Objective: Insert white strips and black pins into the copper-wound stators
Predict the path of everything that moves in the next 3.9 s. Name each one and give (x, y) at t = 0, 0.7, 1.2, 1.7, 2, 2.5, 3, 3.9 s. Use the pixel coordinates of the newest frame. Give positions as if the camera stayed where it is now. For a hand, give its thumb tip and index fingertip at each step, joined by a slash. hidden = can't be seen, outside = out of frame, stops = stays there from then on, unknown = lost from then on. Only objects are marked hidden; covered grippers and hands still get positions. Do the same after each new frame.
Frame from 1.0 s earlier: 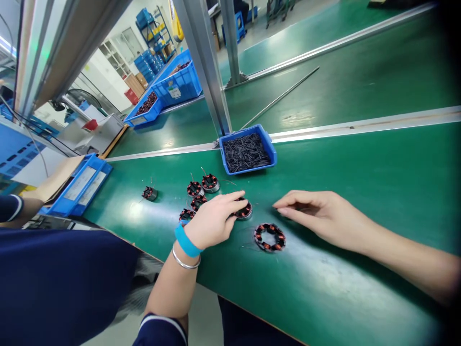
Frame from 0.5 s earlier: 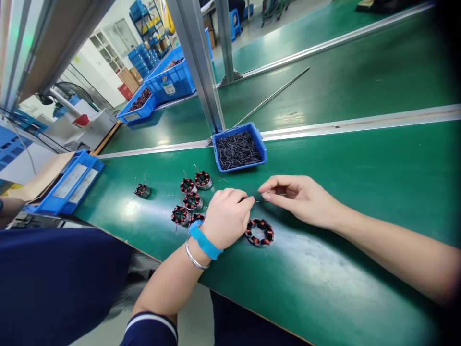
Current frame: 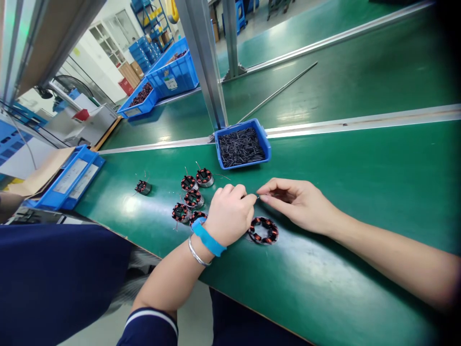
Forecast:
left hand: (252, 201)/(251, 204) (251, 202)/(250, 205) (249, 205)/(250, 206) (247, 208)/(250, 212) (250, 207)/(252, 213) (249, 211)/(251, 211) (243, 206)/(247, 203) (245, 219)/(238, 190)
right hand: (257, 199)/(258, 198) (257, 199)/(259, 199) (257, 202)/(248, 200) (255, 204)/(249, 203) (256, 205)/(253, 211) (255, 201)/(259, 208) (248, 203)/(243, 206) (245, 203)/(245, 209)

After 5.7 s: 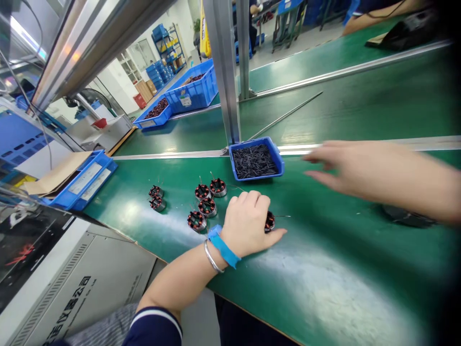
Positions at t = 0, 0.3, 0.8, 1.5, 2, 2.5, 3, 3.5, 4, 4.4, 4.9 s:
copper-wound stator: (267, 222) (260, 224) (262, 223) (266, 224) (267, 224) (266, 225) (266, 225) (266, 223) (265, 226) (265, 225) (256, 226)
bunch of black pins: hidden hidden hidden (288, 218) (288, 219) (288, 220) (286, 221) (287, 218) (276, 217) hidden hidden
left hand: (284, 228)/(269, 210) (276, 228)/(268, 221) (273, 220)/(274, 227) (276, 220)/(279, 225) (275, 220)/(279, 226) (276, 222)/(279, 228) (276, 222)/(280, 228) (276, 221)/(278, 225) (274, 226)/(276, 226) (273, 224)/(274, 224) (266, 242)/(254, 223)

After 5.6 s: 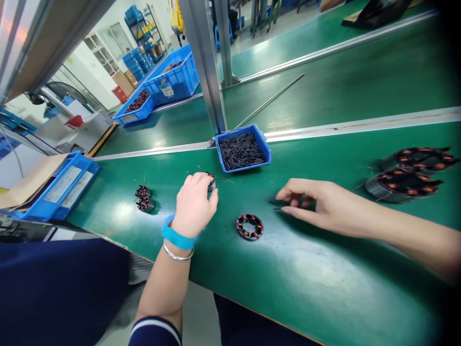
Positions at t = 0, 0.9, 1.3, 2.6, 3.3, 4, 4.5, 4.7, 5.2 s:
copper-wound stator: (249, 227) (249, 227) (249, 227) (249, 227) (249, 227) (249, 227) (249, 227) (249, 227) (265, 240)
copper-wound stator: (210, 184) hidden hidden (237, 198) (238, 200) (238, 204) (240, 203) (246, 198) (270, 218)
left hand: (219, 192)/(218, 184) (245, 192)/(250, 193) (247, 193)/(252, 197) (243, 196)/(246, 199) (244, 201)/(245, 198) (242, 208)/(244, 188) (242, 204)/(244, 179) (250, 205)/(247, 173) (276, 265)/(275, 210)
right hand: (278, 206)/(277, 204) (259, 186)/(254, 189) (256, 190)/(252, 189) (248, 193)/(242, 196) (249, 196)/(246, 199) (249, 207)/(249, 211) (245, 200)/(248, 203) (239, 194)/(242, 193) (273, 203)/(280, 211)

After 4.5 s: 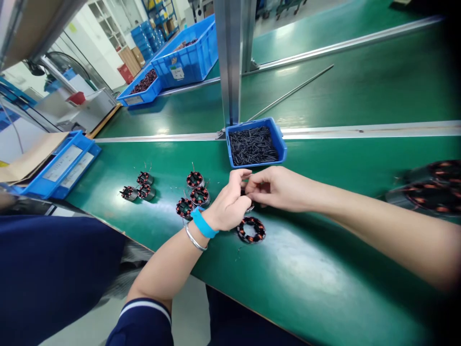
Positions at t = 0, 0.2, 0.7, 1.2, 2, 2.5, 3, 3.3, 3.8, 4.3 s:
copper-wound stator: (251, 230) (251, 230) (268, 241) (277, 257) stops
copper-wound stator: (246, 200) (256, 196) (280, 220) (287, 228) stops
copper-wound stator: (200, 196) (200, 196) (200, 196) (231, 199) hidden hidden hidden hidden (243, 202) (242, 202)
left hand: (249, 202)/(254, 175) (258, 203)/(259, 170) (278, 266)/(285, 211) (236, 201)/(235, 201) (251, 197)/(254, 201) (251, 197)/(254, 202) (250, 197)/(253, 202) (251, 198)/(253, 204) (250, 200)/(252, 205) (249, 201)/(250, 205)
right hand: (252, 198)/(255, 201) (246, 190)/(250, 190) (281, 203)/(287, 212) (269, 193)/(264, 192) (258, 194)/(255, 192) (259, 192)/(257, 191) (259, 194)/(257, 195) (255, 195)/(254, 198) (258, 197)/(252, 196) (257, 198)/(247, 200)

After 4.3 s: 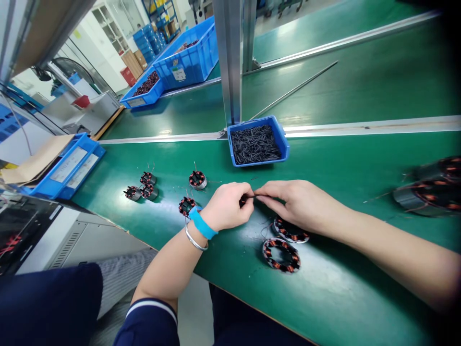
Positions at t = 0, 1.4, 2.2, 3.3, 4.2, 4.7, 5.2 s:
copper-wound stator: (197, 180) (197, 180) (197, 180) (197, 180) hidden hidden (272, 216)
left hand: (251, 200)/(253, 204) (254, 217)/(241, 193) (252, 246)/(246, 183) (299, 199)/(274, 181) (278, 209)/(285, 212) (278, 211)/(283, 218) (283, 214)/(287, 218)

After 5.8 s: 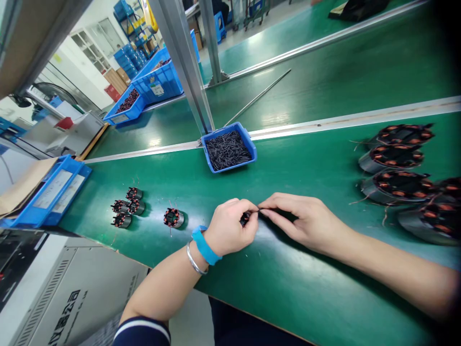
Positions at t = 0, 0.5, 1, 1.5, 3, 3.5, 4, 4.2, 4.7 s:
copper-wound stator: (246, 218) (243, 214) (235, 216) (241, 225) (252, 235) stops
copper-wound stator: (174, 218) (174, 218) (174, 218) (174, 218) (233, 205) stops
left hand: (255, 215)/(259, 217) (257, 217)/(259, 212) (254, 221)/(254, 208) (253, 242)/(239, 220) (251, 217)/(232, 204) (241, 210)/(244, 204) (244, 202)/(249, 206) stops
right hand: (264, 211)/(257, 214) (258, 205)/(258, 214) (258, 220)/(245, 203) (243, 219)/(240, 223) (229, 151)/(229, 155) (244, 179)/(252, 183) (248, 194)/(248, 195) (247, 196)/(247, 196) (244, 198)/(245, 200)

